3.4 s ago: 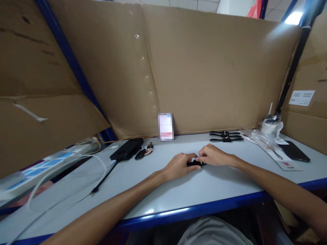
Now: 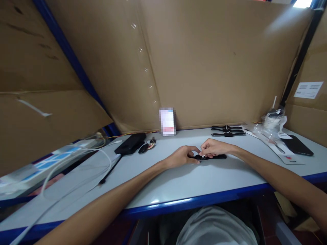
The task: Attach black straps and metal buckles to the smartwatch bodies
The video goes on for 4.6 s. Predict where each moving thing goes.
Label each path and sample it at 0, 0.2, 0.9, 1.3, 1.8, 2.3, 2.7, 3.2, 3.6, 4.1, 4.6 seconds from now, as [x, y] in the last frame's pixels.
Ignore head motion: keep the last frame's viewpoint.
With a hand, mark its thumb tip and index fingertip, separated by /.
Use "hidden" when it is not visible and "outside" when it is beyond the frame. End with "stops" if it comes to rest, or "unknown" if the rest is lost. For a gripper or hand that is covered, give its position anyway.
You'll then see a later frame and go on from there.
right hand: [199, 156]/[207, 156] [199, 153]/[203, 155] [198, 150]/[203, 156] [198, 150]/[202, 156] [198, 149]/[200, 157] [198, 148]/[199, 155] [198, 147]/[203, 155] [197, 148]/[202, 155] [198, 150]/[202, 156] [197, 152]/[204, 156] [198, 151]/[206, 157]

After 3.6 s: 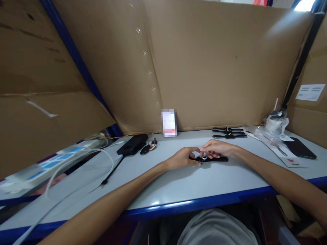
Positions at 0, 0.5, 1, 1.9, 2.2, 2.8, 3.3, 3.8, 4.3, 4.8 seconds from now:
black smartwatch with strap: [203, 159] [203, 159] [204, 159] [203, 159] [203, 159] [203, 152] [202, 152] [203, 152] stops
left hand: [202, 164]/[202, 157] [202, 164]/[201, 157] [201, 164]/[201, 157] [201, 164]/[201, 157] [201, 165]/[202, 157] [196, 157]/[199, 152] [199, 155]/[197, 151] [199, 156]/[198, 151] [202, 161]/[201, 152] [202, 160]/[201, 152]
right hand: [199, 151]/[203, 158] [198, 154]/[206, 158] [199, 153]/[207, 159] [203, 160]/[204, 159] [201, 161]/[207, 159] [207, 146]/[210, 147] [206, 148]/[207, 148] [209, 154]/[210, 151] [207, 158]/[212, 155] [208, 156]/[214, 155]

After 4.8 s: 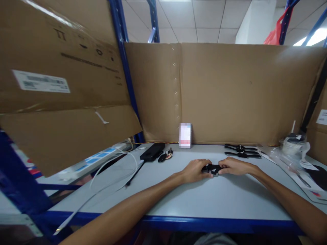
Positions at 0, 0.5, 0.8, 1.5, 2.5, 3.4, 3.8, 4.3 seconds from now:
left hand: [213, 175]/[212, 167] [213, 175]/[211, 167] [212, 175]/[211, 167] [211, 172]/[213, 169] [213, 171]/[216, 168] [213, 171]/[217, 169] [211, 171]/[214, 169] [208, 167]/[210, 163]
right hand: [219, 172]/[225, 172] [218, 171]/[225, 170] [218, 171]/[225, 170] [218, 172]/[225, 171] [218, 173]/[224, 173] [217, 172]/[225, 172] [218, 172]/[224, 172] [231, 149]/[233, 151]

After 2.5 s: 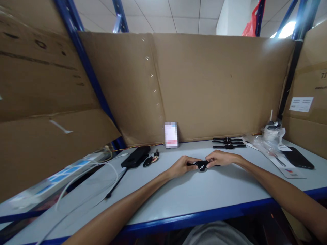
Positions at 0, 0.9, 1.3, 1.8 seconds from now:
left hand: [201, 168]/[205, 164] [201, 168]/[206, 165] [200, 168]/[203, 165] [196, 164]/[199, 160]
right hand: [207, 168]/[213, 167] [206, 167]/[213, 167] [207, 167]/[213, 167] [218, 143]/[220, 145]

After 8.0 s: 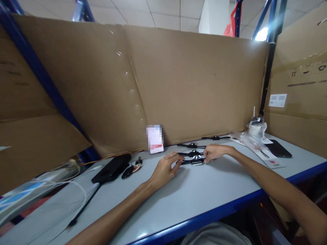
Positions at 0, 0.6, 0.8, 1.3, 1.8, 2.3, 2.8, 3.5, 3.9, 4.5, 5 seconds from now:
black smartwatch with strap: [197, 161] [201, 149] stops
black smartwatch with strap: [216, 137] [216, 137] [216, 137] [216, 139] [216, 133] [204, 159] [202, 150] [195, 162] [191, 165] stops
left hand: [182, 160]/[185, 161] [181, 161]/[185, 162] [182, 161]/[185, 162] [181, 161]/[185, 162] [181, 161]/[186, 162] [181, 161]/[186, 162] [181, 161]/[185, 162] [184, 165]/[188, 160] stops
right hand: [206, 163]/[209, 162] [208, 147]/[215, 146] [223, 139]/[222, 138] [223, 144]/[224, 142] [223, 138]/[223, 138] [213, 160]/[214, 159] [209, 152]/[210, 153] [205, 163]/[205, 161] [195, 160]/[192, 162] [195, 161]/[197, 161] [194, 161]/[196, 162]

